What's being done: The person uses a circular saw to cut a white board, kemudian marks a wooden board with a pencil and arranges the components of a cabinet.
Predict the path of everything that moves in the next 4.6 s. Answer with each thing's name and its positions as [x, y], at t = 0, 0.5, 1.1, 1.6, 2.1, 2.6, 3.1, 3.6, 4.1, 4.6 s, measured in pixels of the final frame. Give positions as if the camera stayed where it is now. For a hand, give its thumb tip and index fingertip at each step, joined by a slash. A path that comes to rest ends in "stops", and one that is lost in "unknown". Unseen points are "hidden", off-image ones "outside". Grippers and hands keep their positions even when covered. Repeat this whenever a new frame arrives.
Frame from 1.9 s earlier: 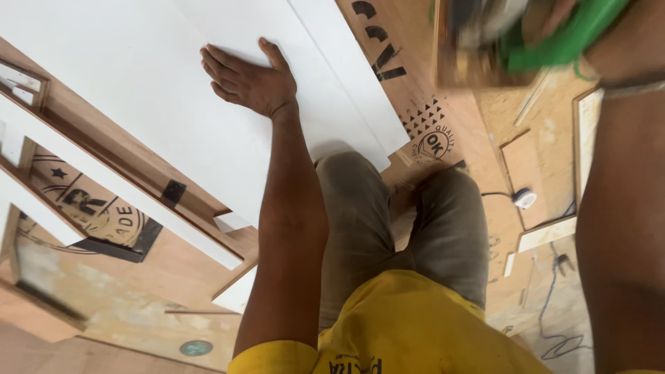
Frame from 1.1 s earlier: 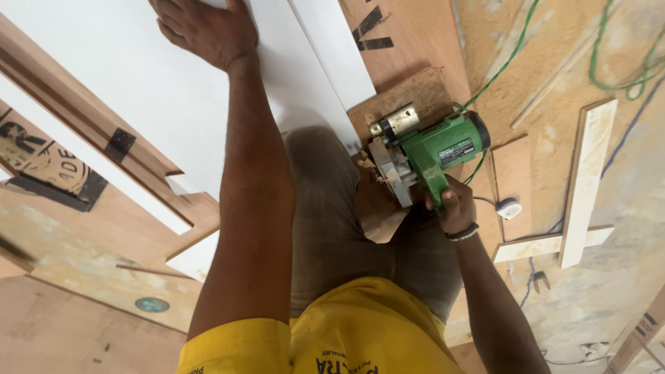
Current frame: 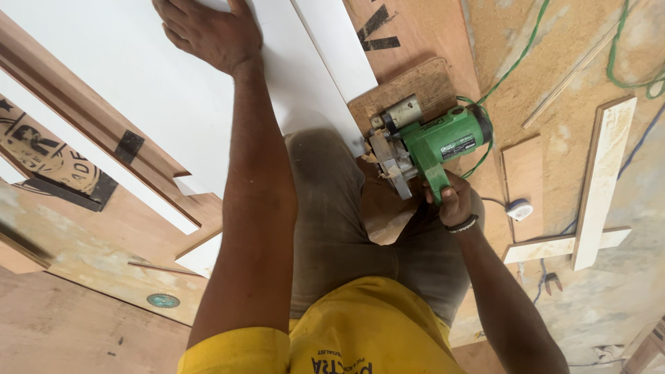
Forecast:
green circular saw: [428, 141] [424, 132] [421, 111] [421, 102] [416, 91] [414, 76] [408, 60] [403, 48] [393, 37] [389, 25]
right hand: [449, 190]/[426, 183] [447, 181]/[423, 174] [443, 163]/[417, 160] [440, 149]/[415, 152] [435, 136]/[409, 140] [432, 124]/[404, 126] [426, 109]/[399, 112] [420, 98]/[393, 100] [412, 81]/[388, 88] [410, 67]/[384, 76]

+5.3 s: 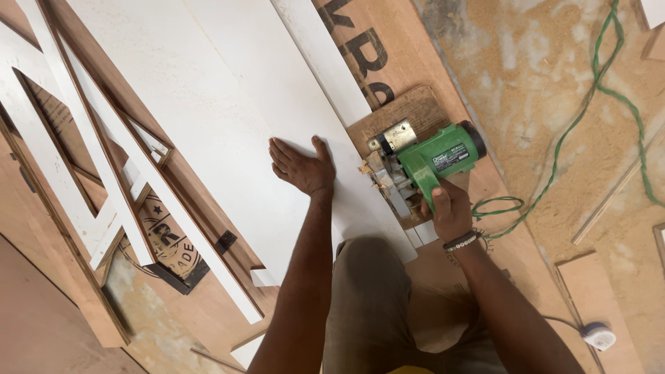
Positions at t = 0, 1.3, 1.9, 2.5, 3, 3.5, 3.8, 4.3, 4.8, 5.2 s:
green circular saw: [421, 159] [412, 139] [405, 126] [403, 124] [395, 109] [399, 107] [398, 100] [389, 89] [389, 75] [383, 62]
left hand: [315, 138]/[272, 140] [316, 138]/[272, 139] [316, 137]/[272, 138] [263, 49]/[224, 63] [261, 44]/[222, 59] [256, 49]/[222, 61] [254, 46]/[222, 61] [253, 48]/[223, 60] stops
right hand: [438, 186]/[420, 191] [428, 164]/[410, 176] [421, 151]/[406, 166] [420, 149]/[405, 164] [412, 134]/[404, 161] [406, 137]/[402, 162] [404, 130]/[399, 151] [397, 112]/[393, 127] [390, 100]/[388, 125] [383, 85]/[382, 117]

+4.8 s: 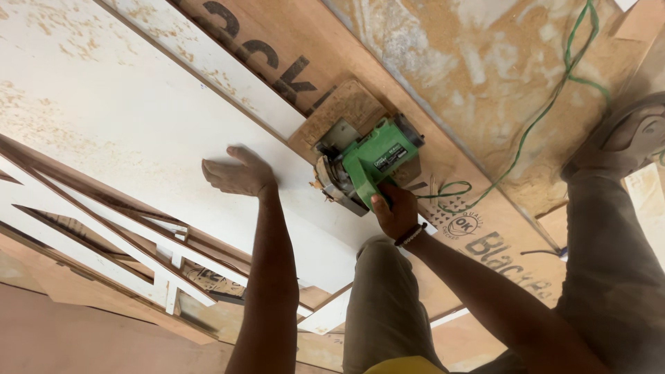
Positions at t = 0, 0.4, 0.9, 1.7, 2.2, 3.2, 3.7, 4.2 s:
green circular saw: [366, 156] [358, 150] [350, 140] [324, 139] [304, 129] [291, 116] [303, 129] [297, 125]
right hand: [374, 196]/[375, 197] [365, 190]/[369, 195] [354, 181]/[355, 184] [334, 159]/[341, 168] [317, 144]/[323, 155] [296, 140]/[301, 150] [298, 139]/[308, 152] [296, 133]/[307, 150]

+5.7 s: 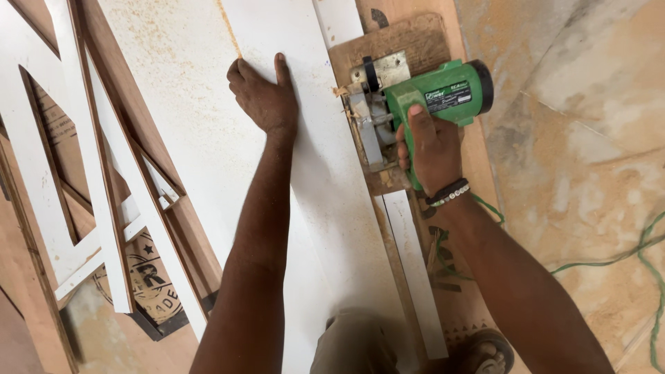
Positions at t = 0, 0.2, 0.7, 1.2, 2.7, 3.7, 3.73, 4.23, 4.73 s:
green circular saw: [418, 102] [416, 96] [409, 74] [411, 45] outside outside outside outside outside
left hand: [281, 56]/[238, 61] [282, 56]/[238, 62] [283, 51]/[236, 50] outside outside outside outside outside/[216, 0] outside/[218, 5]
right hand: [418, 105]/[402, 139] [417, 96]/[400, 132] [416, 61]/[397, 102] [410, 57]/[394, 98] [393, 12]/[377, 57] outside/[367, 4] outside/[366, 1] outside outside

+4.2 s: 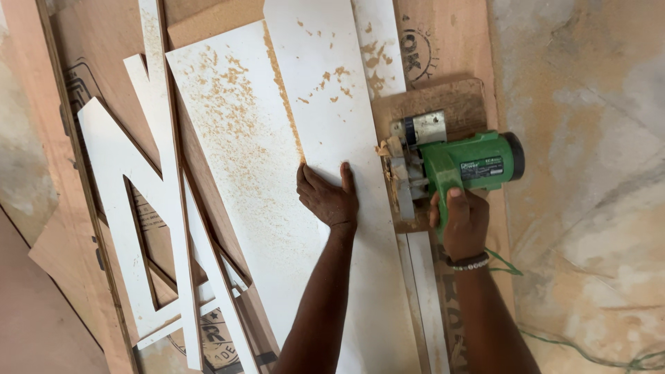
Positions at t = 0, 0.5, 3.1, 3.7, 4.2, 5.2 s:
green circular saw: [451, 164] [449, 140] hidden hidden hidden hidden
long narrow white board strip: [424, 272] [424, 272] [418, 263] [511, 299] [493, 304] [517, 367]
left hand: [346, 164]/[303, 166] [347, 167]/[304, 169] [369, 229]/[335, 221] [390, 359]/[356, 334] [386, 358]/[352, 333] [380, 352]/[347, 327]
right hand: [458, 187]/[435, 203] [455, 161]/[433, 180] [436, 362]/[466, 347] [521, 364]/[550, 363] [512, 372]/[546, 373] [507, 356]/[541, 359]

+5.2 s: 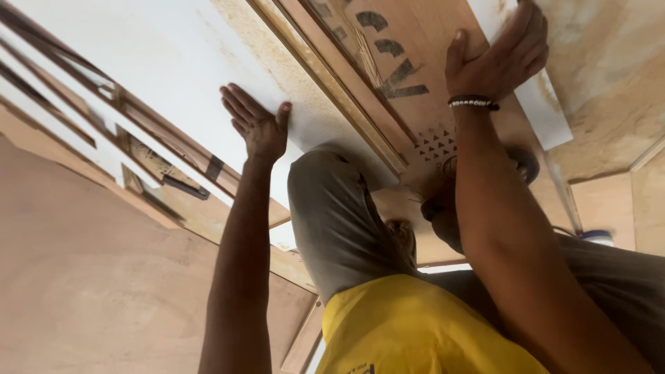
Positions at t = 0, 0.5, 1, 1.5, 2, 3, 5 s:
long narrow white board strip: [519, 68] [554, 144] hidden hidden hidden hidden hidden
left hand: [289, 110]/[234, 91] [288, 109]/[233, 89] [268, 92]/[217, 74] [267, 87]/[226, 76] [311, 104]/[243, 96] [318, 102]/[250, 95] [365, 172]/[328, 117]

